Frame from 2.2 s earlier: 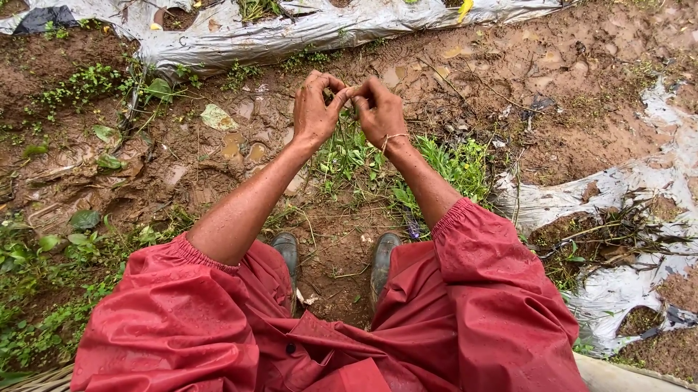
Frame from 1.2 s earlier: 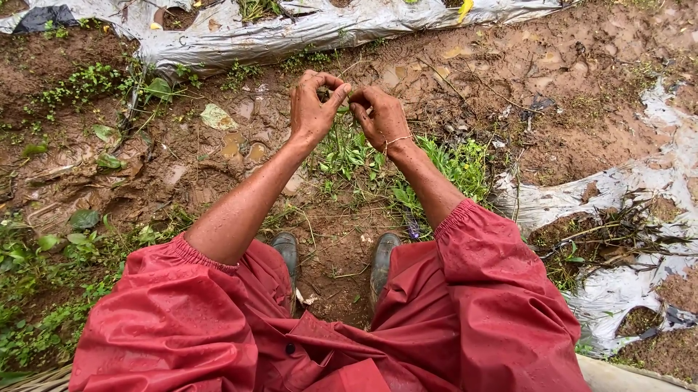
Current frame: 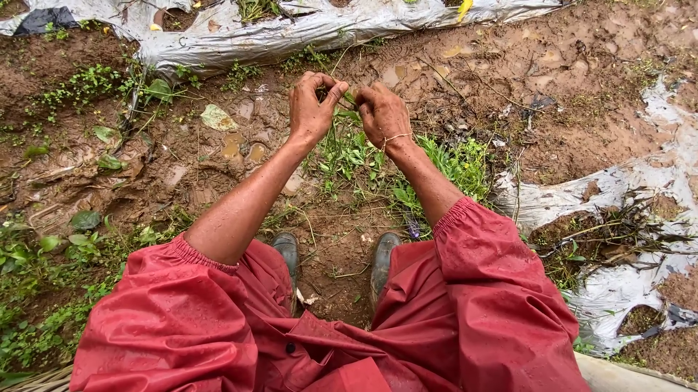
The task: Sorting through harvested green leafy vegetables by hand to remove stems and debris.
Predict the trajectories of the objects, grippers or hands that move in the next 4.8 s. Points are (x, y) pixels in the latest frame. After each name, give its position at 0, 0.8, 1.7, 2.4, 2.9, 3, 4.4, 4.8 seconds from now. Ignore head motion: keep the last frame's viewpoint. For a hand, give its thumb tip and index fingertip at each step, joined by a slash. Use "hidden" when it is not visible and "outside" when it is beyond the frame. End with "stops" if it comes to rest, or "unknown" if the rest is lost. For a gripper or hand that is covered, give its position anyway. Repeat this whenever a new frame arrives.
right hand: (363, 101)/(360, 106) (368, 95)/(356, 96) (361, 103)/(353, 105) (354, 107)/(352, 89) (360, 103)/(352, 105) (360, 102)/(351, 104) (349, 100)/(351, 97) (352, 99)/(347, 100)

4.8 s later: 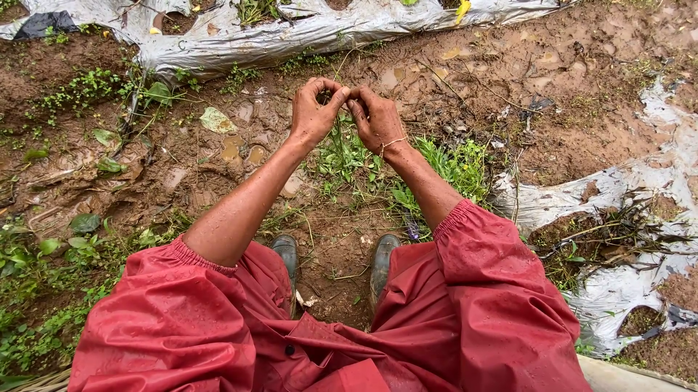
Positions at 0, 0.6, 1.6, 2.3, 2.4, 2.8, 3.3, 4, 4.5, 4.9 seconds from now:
bunch of thin leafy green stems: (338, 122) (336, 119) (336, 136) (336, 132) (336, 128) (337, 117) (343, 132) (348, 118) (360, 113) (350, 119)
left hand: (345, 89)/(343, 96) (334, 80)/(332, 85) (341, 107)/(338, 113) (339, 108)/(340, 109) (340, 105)/(340, 103) (323, 101)/(332, 83) (340, 97)/(347, 82) (327, 77)/(332, 69) (295, 92)/(280, 57) (339, 89)/(346, 70)
right hand: (350, 101)/(345, 102) (365, 87)/(352, 84) (341, 114)/(340, 73) (348, 113)/(353, 77) (356, 107)/(363, 71) (361, 121)/(363, 92) (342, 117)/(340, 90) (363, 99)/(364, 98) (381, 86)/(385, 85) (358, 97)/(359, 89)

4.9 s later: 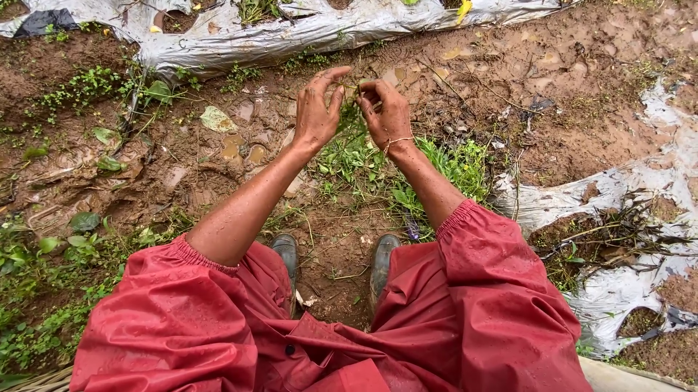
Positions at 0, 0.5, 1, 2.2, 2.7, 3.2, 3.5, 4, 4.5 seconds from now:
left hand: (341, 88)/(348, 69) (352, 87)/(357, 85) (348, 90)/(355, 90) (347, 91)/(357, 90) (347, 88)/(357, 88) (347, 85)/(353, 84) (346, 83)/(347, 82) (356, 91)/(354, 88) (348, 91)/(350, 89)
right hand: (359, 96)/(360, 88) (352, 97)/(355, 96) (358, 94)/(357, 101) (357, 107)/(357, 101) (356, 102)/(356, 97) (358, 102)/(362, 101) (379, 96)/(370, 88) (348, 101)/(353, 95) (353, 101)/(354, 101)

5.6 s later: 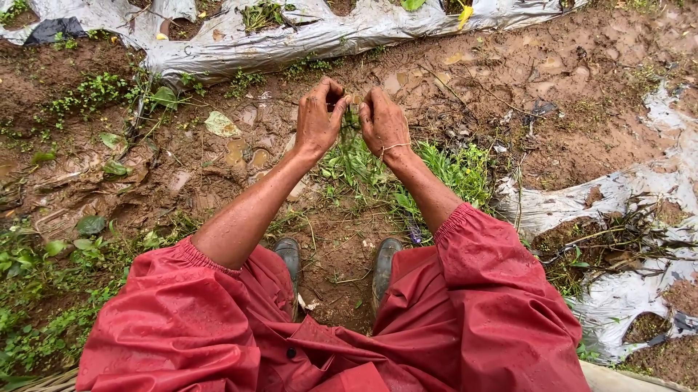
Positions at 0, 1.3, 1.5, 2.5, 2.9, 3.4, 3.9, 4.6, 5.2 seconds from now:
bunch of thin leafy green stems: (349, 128) (311, 140) (312, 147) (324, 139) (328, 137) (325, 127) (329, 135) stops
left hand: (348, 95)/(342, 97) (307, 84)/(308, 90) (308, 92)/(310, 95) (329, 84)/(332, 86) (329, 88)/(334, 85) (312, 72)/(323, 67) (331, 90)/(337, 84) (326, 81)/(322, 83) (331, 82)/(326, 84)
right hand: (363, 106)/(366, 106) (317, 103)/(316, 97) (314, 105)/(311, 103) (331, 96)/(333, 96) (337, 97)/(337, 95) (339, 127)/(331, 112) (336, 112)/(333, 109) (360, 104)/(351, 91) (331, 105)/(331, 101)

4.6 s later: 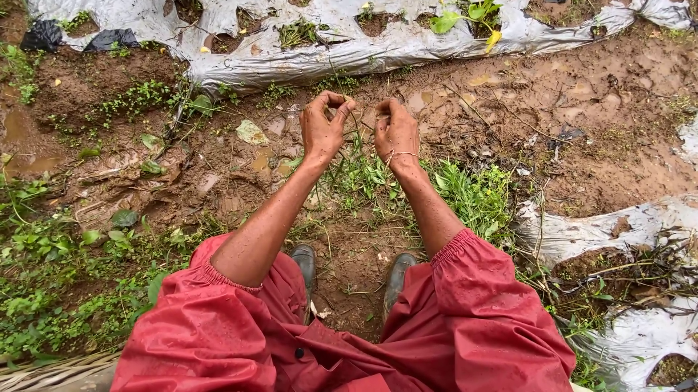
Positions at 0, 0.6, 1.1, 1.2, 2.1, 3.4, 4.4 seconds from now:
left hand: (353, 100)/(349, 101) (357, 101)/(353, 102) (355, 102)/(355, 101) (353, 101)/(355, 99) (362, 113)/(361, 113) (361, 115)/(365, 112) (355, 102)/(357, 101)
right hand: (383, 122)/(376, 110) (356, 122)/(356, 118) (378, 119)/(365, 120) (373, 128)/(361, 123) (366, 121)/(363, 120) (362, 126)/(362, 125) (363, 131)/(359, 127)

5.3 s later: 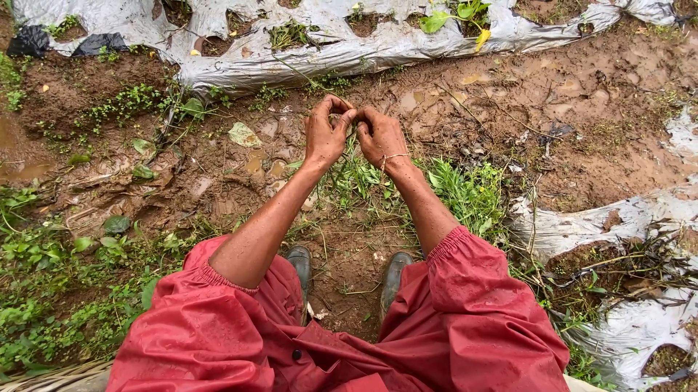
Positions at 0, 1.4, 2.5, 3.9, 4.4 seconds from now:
left hand: (353, 112)/(353, 110) (354, 110)/(354, 107) (360, 120)/(361, 122) (353, 117)/(355, 124) (348, 112)/(349, 114)
right hand: (361, 124)/(354, 122) (368, 110)/(364, 112) (371, 115)/(369, 117) (366, 115)/(363, 113) (356, 120)/(358, 118)

